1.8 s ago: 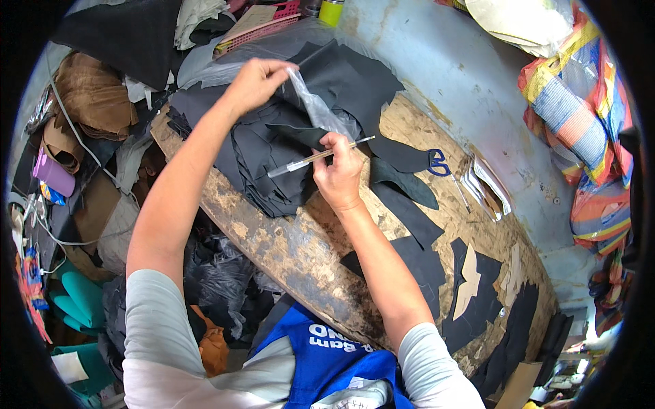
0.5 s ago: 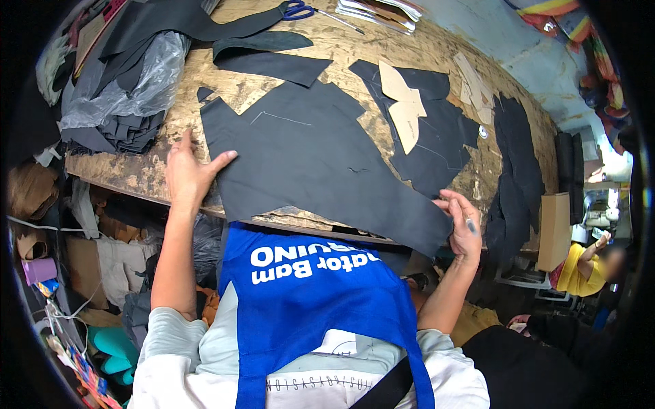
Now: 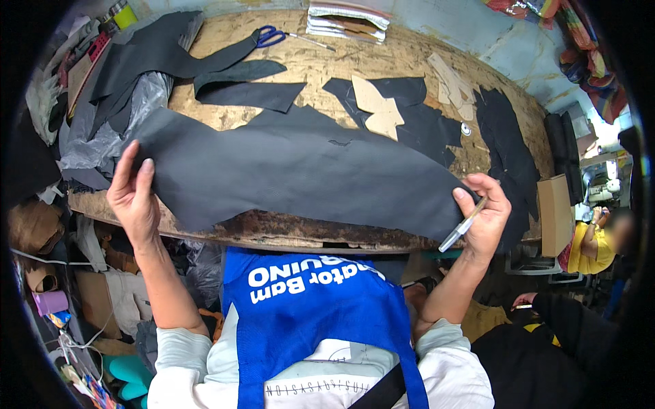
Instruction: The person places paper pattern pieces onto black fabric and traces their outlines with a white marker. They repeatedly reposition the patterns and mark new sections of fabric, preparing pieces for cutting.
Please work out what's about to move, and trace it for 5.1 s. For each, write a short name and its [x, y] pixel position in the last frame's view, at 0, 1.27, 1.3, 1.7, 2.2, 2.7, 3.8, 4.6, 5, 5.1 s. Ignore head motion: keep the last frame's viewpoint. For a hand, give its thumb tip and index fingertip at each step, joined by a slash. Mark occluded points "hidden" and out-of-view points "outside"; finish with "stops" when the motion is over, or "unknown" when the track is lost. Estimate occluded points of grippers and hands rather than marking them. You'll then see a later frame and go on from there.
clear marking pen: [464, 224] [407, 148] [402, 156] [320, 189] [323, 190] [351, 154] [237, 163] [218, 114] [252, 145] [248, 154]
large winged cardboard pattern: [378, 107] [406, 78] [406, 77] [264, 172] [253, 180] [250, 181] [227, 165] [241, 179] [230, 170] [229, 168]
long black fabric piece: [307, 176] [288, 176] [287, 176] [289, 158] stops
left hand: [149, 164]/[134, 142] [228, 196]/[201, 155] [228, 196]/[200, 156] [200, 178]/[188, 157] [300, 242]/[293, 206] [319, 248]/[293, 200] [320, 250]/[298, 205] stops
right hand: [453, 192]/[468, 175] [408, 116]/[412, 105] [405, 121]/[410, 109] [301, 200]/[302, 174] [308, 177]/[309, 161] [324, 149]/[311, 152] [226, 195]/[233, 190] [205, 139]/[211, 137] [231, 174]/[238, 175] [231, 178]/[243, 179]

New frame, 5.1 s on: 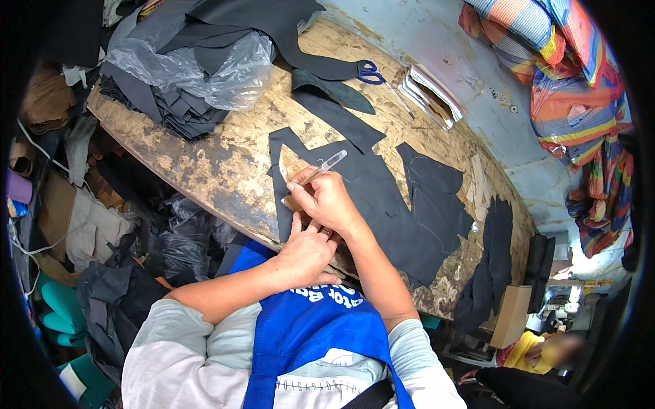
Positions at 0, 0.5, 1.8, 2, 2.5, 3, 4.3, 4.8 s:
clear marking pen: [319, 171] [312, 123] [369, 199] [391, 229] [333, 214] [359, 219] [381, 227] [377, 213]
large winged cardboard pattern: [293, 172] [298, 187] [308, 190] [312, 194] [317, 189] [314, 196] [314, 197] [301, 208]
left hand: [335, 282]/[336, 230] [334, 279]/[338, 229] [329, 274]/[335, 225] [329, 273]/[335, 227] [306, 173]/[312, 169] [309, 182]/[312, 166] [311, 190]/[317, 174] [306, 255]/[307, 226]
right hand: [293, 183]/[301, 189] [287, 135]/[291, 138] [348, 196]/[349, 199] [366, 224]/[367, 227] [307, 214]/[306, 213] [331, 219]/[333, 218] [356, 228]/[356, 228] [353, 203]/[349, 206]

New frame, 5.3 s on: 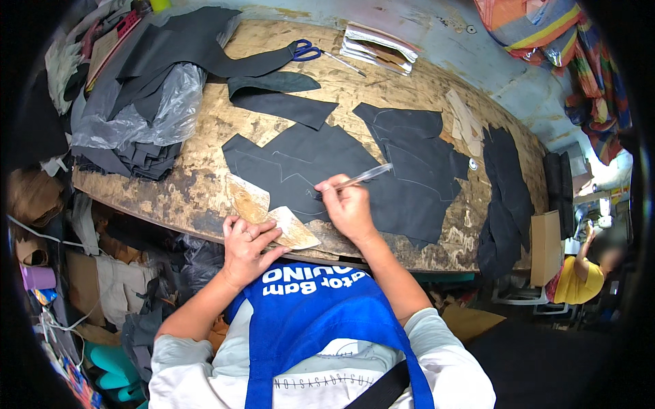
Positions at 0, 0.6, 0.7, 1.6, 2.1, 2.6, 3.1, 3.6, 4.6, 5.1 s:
clear marking pen: [354, 180] [351, 263] [360, 269] [454, 227] [394, 222] [436, 205] [361, 193] [400, 232] [360, 201] [303, 183]
large winged cardboard pattern: [270, 215] [267, 288] [286, 287] [413, 186] [341, 204] [340, 206] [321, 202] [344, 206] [327, 204] [366, 202]
long black fabric piece: [324, 174] [324, 174] [324, 174] [284, 190] [280, 179] stops
left hand: [283, 250]/[276, 233] [244, 267]/[241, 272] [278, 264]/[273, 264] [175, 164]/[155, 144] [349, 269]/[356, 228] [348, 269]/[351, 224] [350, 265]/[350, 226] [333, 234]/[344, 219] [371, 273]/[356, 232] [374, 275]/[364, 238]
right hand: [325, 185]/[323, 189] [321, 278]/[309, 245] [321, 285]/[311, 256] [425, 214]/[438, 201] [376, 208]/[379, 196] [409, 191]/[407, 188] [332, 212]/[335, 211] [380, 227]/[388, 211] [336, 222]/[339, 220] [285, 208]/[292, 205]

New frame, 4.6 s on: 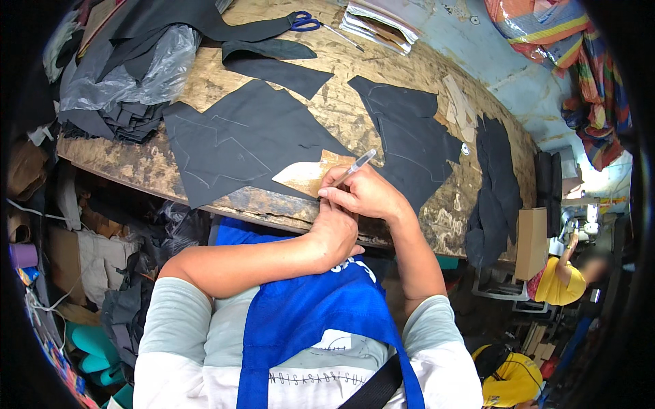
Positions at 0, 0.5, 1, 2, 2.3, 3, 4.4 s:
clear marking pen: [350, 171] [292, 149] [344, 137] [364, 144] [378, 152] [411, 209] [385, 202]
large winged cardboard pattern: [314, 175] [356, 175] [309, 178] [314, 173] [319, 175] [329, 177] [344, 181]
left hand: [357, 250]/[343, 206] [359, 252]/[351, 214] [355, 247]/[346, 198] [354, 248]/[350, 191] [355, 249]/[352, 194] [351, 247]/[352, 195] [336, 167]/[336, 143]
right hand: [324, 192]/[327, 190] [271, 174]/[278, 172] [321, 150]/[329, 158] [336, 144]/[338, 146] [352, 149]/[353, 153] [389, 195]/[390, 200] [361, 199]/[360, 199]

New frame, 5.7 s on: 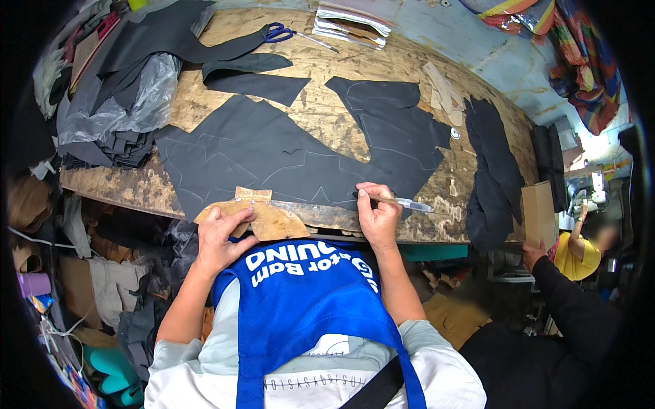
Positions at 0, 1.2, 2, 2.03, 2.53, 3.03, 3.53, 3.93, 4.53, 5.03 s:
clear marking pen: [394, 200] [404, 196] [396, 213] [409, 212] [267, 131] [253, 129] [259, 193] [406, 110] [428, 77] [422, 195]
large winged cardboard pattern: [254, 216] [142, 221] [158, 199] [158, 198] [170, 181] [174, 181] [192, 175] [372, 76] [428, 61] [424, 77]
long black fabric piece: [266, 161] [251, 168] [270, 170] [281, 168] [298, 164] [297, 164] [305, 168] [305, 168] [300, 166] [299, 171]
left hand: [256, 242]/[252, 209] [132, 222]/[136, 212] [151, 201]/[148, 196] [152, 200]/[148, 196] [166, 192]/[153, 189] [169, 192]/[153, 189] [183, 188]/[178, 177] [229, 182]/[201, 161] [231, 190]/[217, 167] [210, 182]/[199, 162]
right hand: [361, 191]/[362, 193] [375, 184]/[374, 184] [387, 187]/[395, 183] [395, 186]/[402, 183] [232, 138]/[233, 140] [222, 138]/[226, 141] [214, 190]/[212, 167] [388, 86]/[390, 75] [432, 66]/[438, 59] [404, 181]/[425, 162]

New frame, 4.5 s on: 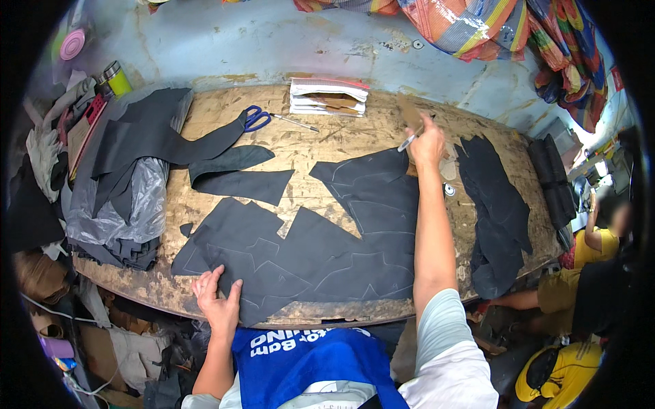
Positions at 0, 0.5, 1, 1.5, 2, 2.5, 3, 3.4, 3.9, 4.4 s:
clear marking pen: [413, 136] [421, 266] [392, 304] [416, 228] [371, 249] [381, 220] [362, 207] [364, 188] [409, 192] [443, 226]
large winged cardboard pattern: [411, 116] [410, 135] stops
long black fabric piece: [297, 261] [297, 265] [275, 270] [274, 264] [293, 279] [293, 279] [293, 279] [293, 279] [293, 279] [282, 270]
jagged black fabric piece: [381, 197] [381, 197] [381, 197] [389, 213] [314, 201] [319, 217] [268, 201] [269, 200] [305, 174] [323, 172]
angular black fabric piece: hidden [375, 164] [375, 164] [375, 164] [375, 164] [375, 164] [387, 187] [393, 185] [365, 193] [365, 193]
small cardboard pattern: hidden [419, 173] [419, 173] [419, 173] [419, 173] [419, 173] [419, 173] [419, 173] [408, 163] [415, 188]
left hand: [237, 286]/[220, 267] [216, 280]/[202, 262] [182, 282]/[177, 272] [184, 267]/[178, 241] [267, 258]/[286, 229] [279, 211]/[275, 196] [241, 208]/[241, 192] [244, 211]/[245, 191] [290, 182]/[279, 168] [220, 242]/[197, 228]
right hand: [415, 123]/[420, 114] [402, 256]/[421, 232] [378, 293]/[387, 281] [396, 230]/[426, 210] [339, 223]/[357, 205] [368, 236]/[373, 197] [365, 205]/[364, 188] [365, 175]/[367, 170] [414, 174]/[413, 166] [416, 204]/[428, 188]

